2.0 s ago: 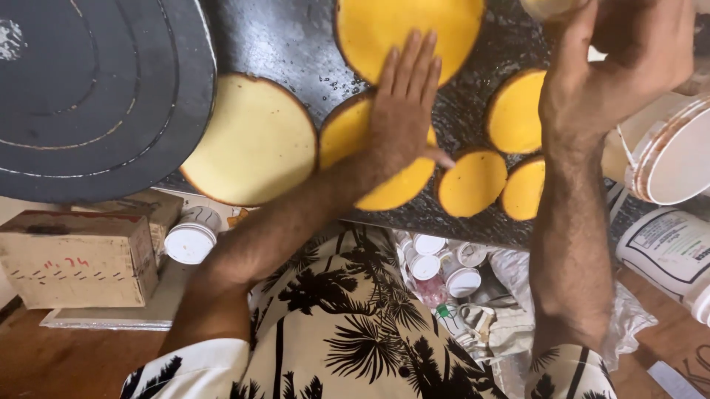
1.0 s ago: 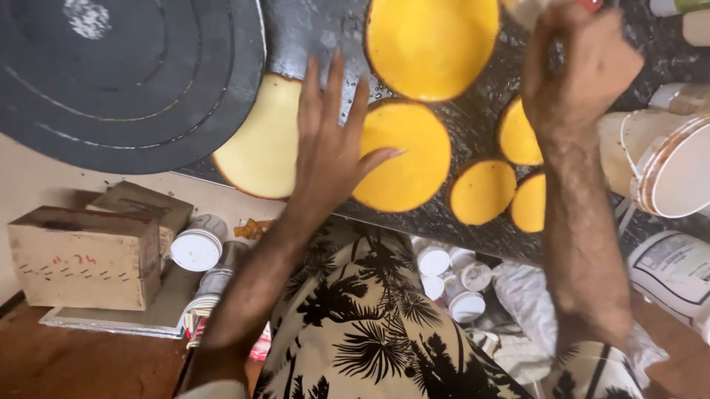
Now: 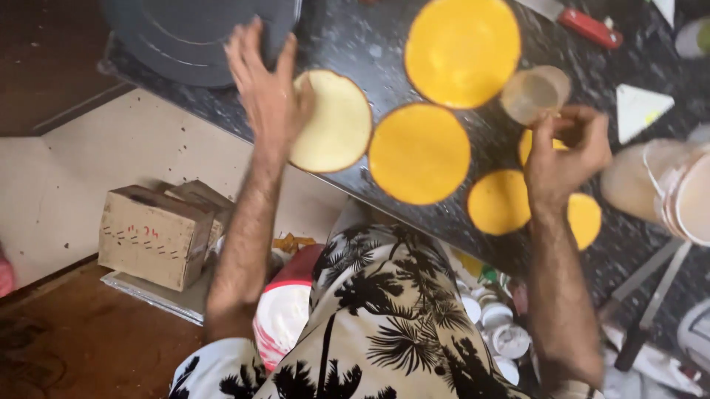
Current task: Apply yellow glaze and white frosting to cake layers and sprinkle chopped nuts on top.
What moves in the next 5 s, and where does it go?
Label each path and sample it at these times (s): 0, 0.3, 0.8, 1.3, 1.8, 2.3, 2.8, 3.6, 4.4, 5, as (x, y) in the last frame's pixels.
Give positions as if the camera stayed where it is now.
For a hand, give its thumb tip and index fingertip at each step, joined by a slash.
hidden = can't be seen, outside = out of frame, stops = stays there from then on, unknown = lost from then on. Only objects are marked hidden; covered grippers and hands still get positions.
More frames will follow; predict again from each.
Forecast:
dark round cake turntable: (200, 20) outside hidden hidden hidden hidden hidden hidden hidden hidden
small clear plastic cup: (535, 94) (576, 170) (544, 221) (518, 181) (528, 182) (535, 181) (545, 188) (499, 177) (392, 70) (410, 47)
stained white glaze bucket: (666, 188) (666, 188) (625, 143) (633, 170) (629, 172) (628, 174) (593, 154) (502, 190) stops
left hand: (305, 87)/(291, 41) (461, 165)/(449, 123) (524, 144)/(544, 87) (506, 152)/(530, 109) (507, 156)/(533, 117) (509, 160)/(539, 122) (514, 117)/(511, 97) (334, 151)/(292, 121) (370, 141)/(317, 83) (373, 123)/(333, 100)
right hand: (547, 119)/(561, 120) (593, 189)/(609, 188) (558, 240)/(573, 238) (531, 194)/(541, 185) (543, 195)/(552, 186) (550, 192)/(560, 182) (558, 203)/(570, 192) (521, 191)/(528, 177) (411, 76)/(413, 63) (431, 40)/(429, 46)

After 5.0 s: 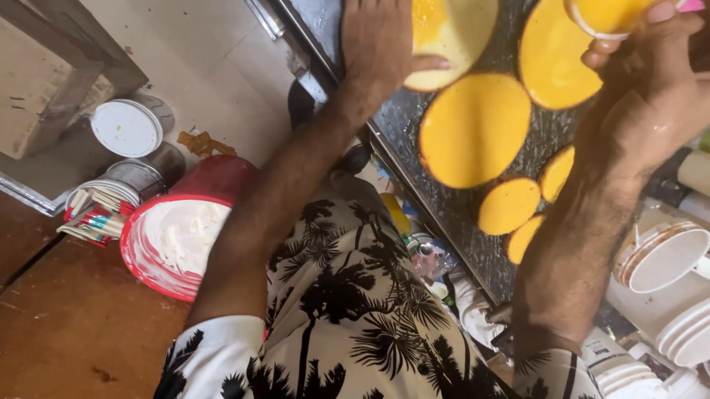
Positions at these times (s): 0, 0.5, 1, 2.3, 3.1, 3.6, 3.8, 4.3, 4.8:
small clear plastic cup: (616, 13) (594, 33) (657, 27) (664, 44) (569, 64) (657, 32) (658, 41) (613, 78) (546, 38)
left hand: (448, 69)/(394, 1) (448, 107)/(394, 5) (462, 67)/(410, 20) (463, 109)/(428, 28) (441, 108)/(375, 23) (441, 112)/(404, 4) (458, 112)/(431, 4) (446, 173)/(434, 77) (443, 101)/(362, 19)
right hand: (658, 25)/(644, 31) (627, 60)/(648, 38) outside/(666, 63) outside/(671, 67) (597, 91)/(629, 75) outside/(675, 31) outside/(669, 48) (638, 107)/(671, 94) (575, 45)/(623, 31)

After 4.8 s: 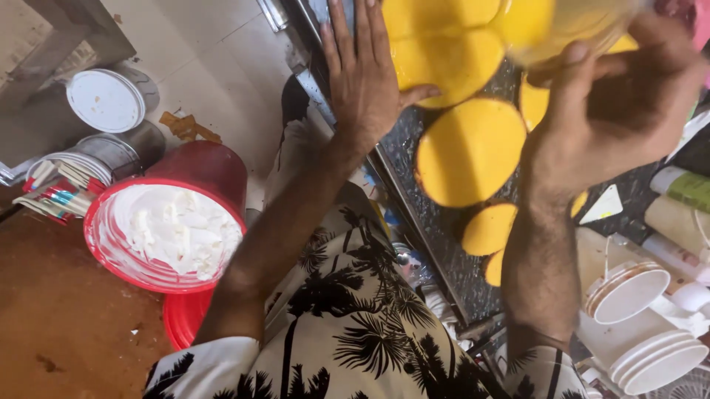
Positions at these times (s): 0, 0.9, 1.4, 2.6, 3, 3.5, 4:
small clear plastic cup: (560, 24) (571, 94) (544, 56) (467, 245) (489, 199) (463, 145) (468, 130)
stained white glaze bucket: (621, 283) (621, 283) (621, 283) outside outside outside outside
left hand: (442, 92)/(366, 0) (440, 161)/(409, 68) (438, 143)/(413, 36) (573, 208)/(619, 147) (512, 167)/(609, 119) (464, 120)/(547, 69) (456, 103)/(503, 82)
right hand: (588, 34)/(638, 21) (595, 121)/(624, 113) (557, 91)/(567, 92) (469, 259)/(480, 262) (497, 218)/(512, 207) (479, 168)/(490, 151) (483, 154)/(494, 134)

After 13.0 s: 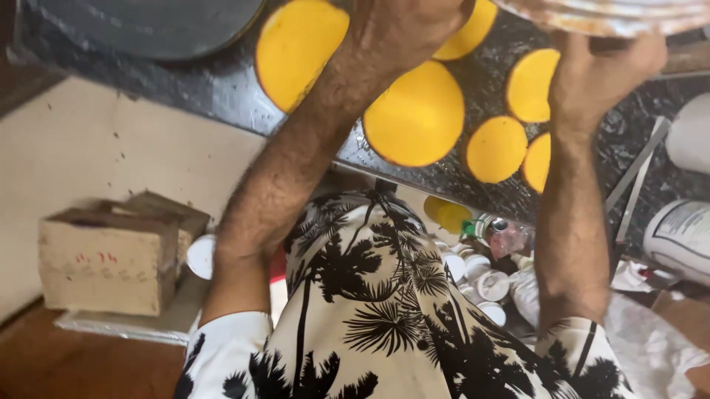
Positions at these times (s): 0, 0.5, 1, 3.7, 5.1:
stained white glaze bucket: (605, 13) (602, 39) (599, 66) hidden hidden
right hand: (592, 8)/(632, 16) (598, 26)/(620, 20) (596, 72)/(617, 58) (437, 308)/(434, 300) (559, 242)/(585, 232)

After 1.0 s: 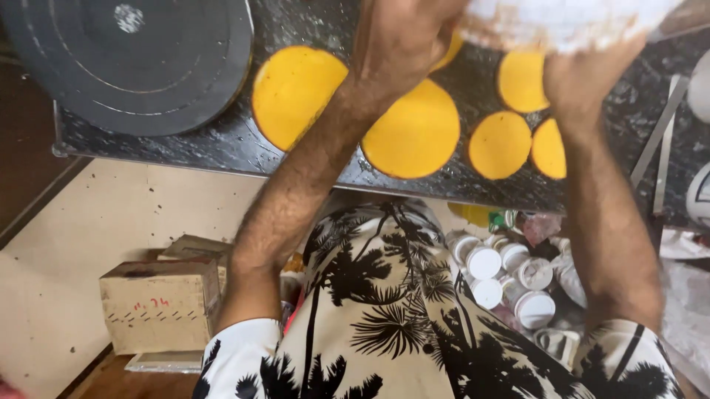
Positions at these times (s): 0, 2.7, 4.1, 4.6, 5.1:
labeled white frosting bucket: (699, 194) (699, 194) (699, 194) (709, 170) (675, 178)
right hand: (569, 27)/(585, 8) (485, 297)/(480, 290) (584, 203)/(610, 187) outside outside

